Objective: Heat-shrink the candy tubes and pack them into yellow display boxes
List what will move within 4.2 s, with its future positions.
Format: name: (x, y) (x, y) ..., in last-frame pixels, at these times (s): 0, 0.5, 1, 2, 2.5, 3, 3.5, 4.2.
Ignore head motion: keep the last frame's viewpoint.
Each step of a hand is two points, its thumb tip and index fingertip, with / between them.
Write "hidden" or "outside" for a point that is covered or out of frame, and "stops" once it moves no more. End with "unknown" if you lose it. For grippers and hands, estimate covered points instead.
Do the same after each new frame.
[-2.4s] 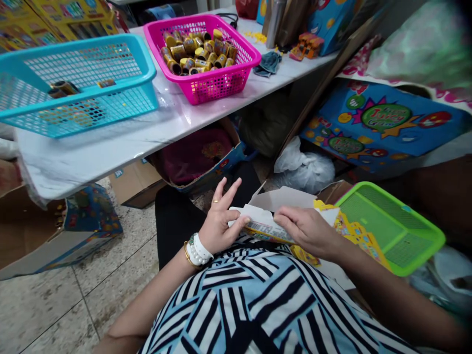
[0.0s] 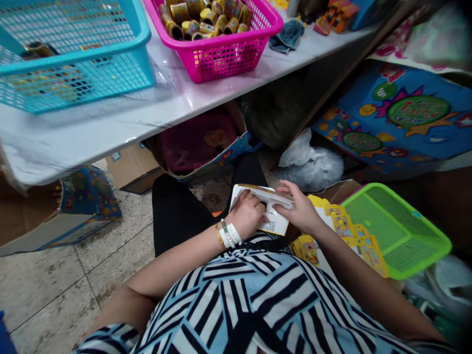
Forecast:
left hand: (267, 219)/(261, 215) (224, 218)/(239, 206) (240, 198)/(238, 184) (243, 210)/(234, 186) (249, 205)/(247, 200) (253, 205)/(252, 198) (253, 211)/(251, 208) (254, 206)/(246, 206)
right hand: (275, 206)/(279, 183) (272, 213)/(267, 192) (268, 213)/(260, 195) (265, 212)/(257, 190) (265, 210)/(260, 187) (262, 209)/(262, 183) (261, 207)/(258, 181) (264, 203)/(255, 184)

